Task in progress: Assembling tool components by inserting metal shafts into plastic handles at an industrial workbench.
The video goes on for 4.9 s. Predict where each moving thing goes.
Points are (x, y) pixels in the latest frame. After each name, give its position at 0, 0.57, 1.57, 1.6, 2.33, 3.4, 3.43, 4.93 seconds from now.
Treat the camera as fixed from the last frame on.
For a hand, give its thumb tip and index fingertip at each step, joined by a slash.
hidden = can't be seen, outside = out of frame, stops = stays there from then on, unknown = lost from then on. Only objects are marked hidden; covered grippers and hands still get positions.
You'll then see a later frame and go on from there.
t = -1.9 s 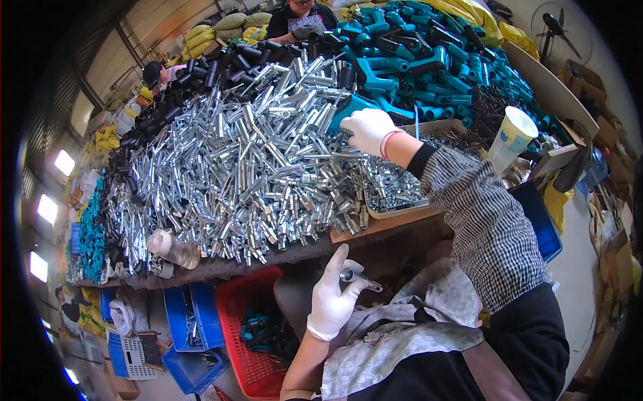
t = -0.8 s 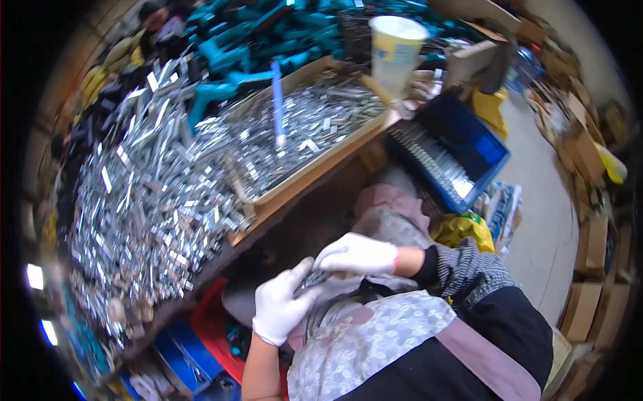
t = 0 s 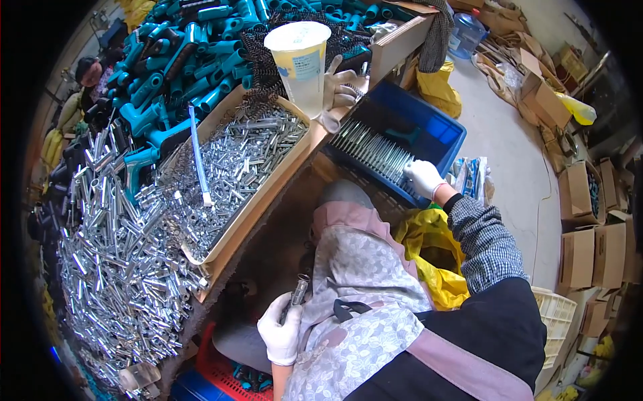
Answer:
silver metal valve tube: (297, 296) (279, 300) (249, 326) (249, 327) (269, 339) (268, 337) (268, 337) (255, 330)
thin metal shaft: (407, 174) (393, 153) (272, 311) (273, 309) (277, 299) (279, 296) (279, 296) (259, 309)
left hand: (297, 308)/(292, 299) (283, 315)/(277, 303) (255, 333)/(240, 323) (258, 334)/(242, 324) (280, 344)/(262, 334) (279, 342)/(261, 331) (279, 342)/(261, 331) (263, 334)/(250, 326)
right hand: (412, 177)/(407, 176) (395, 163)/(395, 159) (279, 308)/(275, 303) (280, 307)/(277, 302) (279, 308)/(275, 298) (284, 307)/(280, 298) (284, 308)/(280, 299) (284, 319)/(261, 303)

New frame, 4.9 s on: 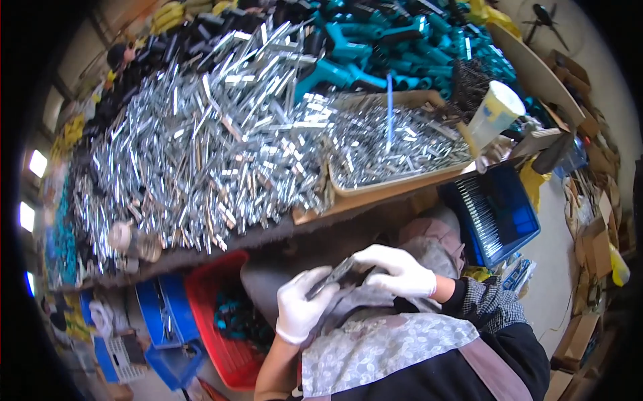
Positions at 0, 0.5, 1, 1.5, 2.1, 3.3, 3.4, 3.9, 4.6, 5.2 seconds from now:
silver metal valve tube: (331, 278) (328, 277) (330, 280) (338, 279) (341, 285) (351, 292) (350, 293) hidden hidden hidden
thin metal shaft: (351, 262) (348, 263) (347, 269) (364, 262) (374, 264) hidden hidden hidden hidden hidden
teal plastic handle: hidden hidden hidden (405, 129) (413, 252) (393, 271) (387, 274) (360, 294) (359, 291) (360, 275)
left hand: (335, 286)/(328, 271) (331, 286)/(326, 273) (334, 287)/(329, 276) (337, 290)/(333, 277) (342, 295)/(338, 278) (352, 302)/(348, 285) (356, 303)/(351, 283) (357, 313)/(353, 283) (371, 297)/(363, 272) (357, 294)/(350, 270)
right hand: (368, 282)/(355, 258) (411, 101)/(406, 91) (419, 61)/(415, 51) (407, 154)/(404, 127) (423, 261)/(417, 249) (406, 278)/(400, 261) (401, 283)/(394, 264) (371, 296)/(368, 286) (365, 291)/(355, 274) (382, 158)/(382, 156)

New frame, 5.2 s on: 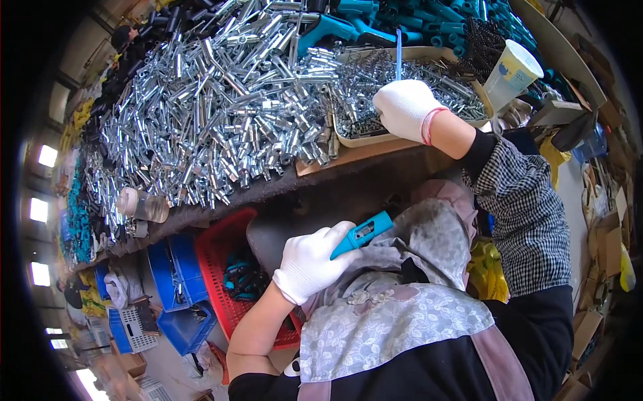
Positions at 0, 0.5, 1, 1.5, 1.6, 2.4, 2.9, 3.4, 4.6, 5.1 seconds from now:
teal plastic handle: (362, 234) (365, 233) (352, 232) (351, 246) (357, 246) (356, 250) (368, 243) (360, 243) (355, 213) (351, 200)
metal tapping tool: hidden hidden hidden hidden hidden hidden hidden hidden (452, 64) (405, 174)
left hand: (358, 254)/(352, 228) (359, 255)/(353, 228) (348, 251)/(340, 228) (357, 255)/(347, 239) (362, 257)/(352, 236) (361, 262)/(358, 234) (362, 257)/(359, 229) (357, 263)/(353, 228) (350, 243)/(351, 228) (354, 233)/(339, 207)
right hand: (389, 114)/(390, 112) (380, 117)/(383, 116) (366, 172)/(364, 171) (363, 240)/(362, 231) (364, 238)/(368, 227) (361, 251)/(370, 244) (361, 239)/(373, 246) (370, 252)/(376, 230) (462, 80)/(458, 70) (414, 208)/(398, 178)

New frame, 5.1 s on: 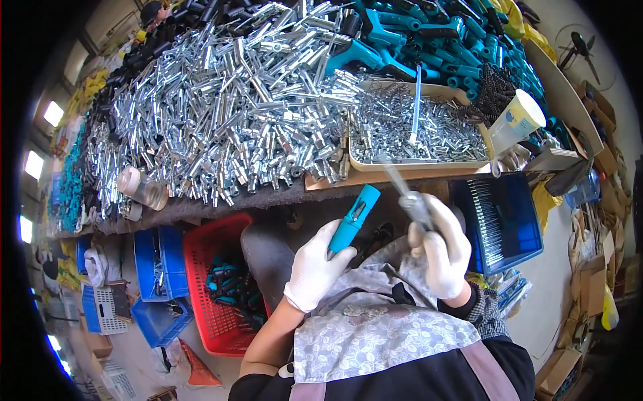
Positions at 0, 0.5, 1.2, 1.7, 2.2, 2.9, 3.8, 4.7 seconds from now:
teal plastic handle: (354, 220) (350, 225) (360, 239) (354, 245) (358, 248) (351, 257) (357, 267) (360, 243)
metal tapping tool: (411, 202) (366, 203) hidden hidden hidden hidden hidden hidden
left hand: (353, 251)/(341, 225) (345, 253)/(335, 220) (352, 264)/(345, 232) (351, 265)/(347, 236) (351, 267)/(350, 236) (348, 268)/(350, 218) (344, 286)/(347, 249) (352, 266)/(349, 237)
right hand: (415, 233)/(404, 204) (396, 222)/(391, 193) (395, 152)/(397, 150) (392, 141)/(399, 138) (393, 158)/(393, 157) (367, 265)/(357, 246) (366, 282)/(366, 256) (383, 150)/(393, 146)

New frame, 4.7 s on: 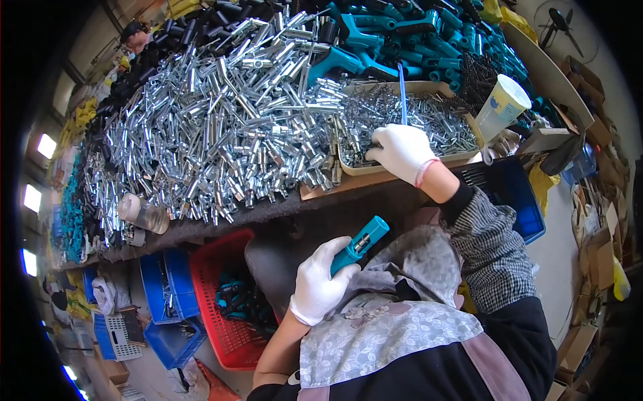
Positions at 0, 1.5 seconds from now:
teal plastic handle: (359, 246) (338, 218)
left hand: (354, 269)/(347, 241) (329, 238)/(345, 220)
right hand: (372, 153)/(382, 147) (340, 211)/(344, 194)

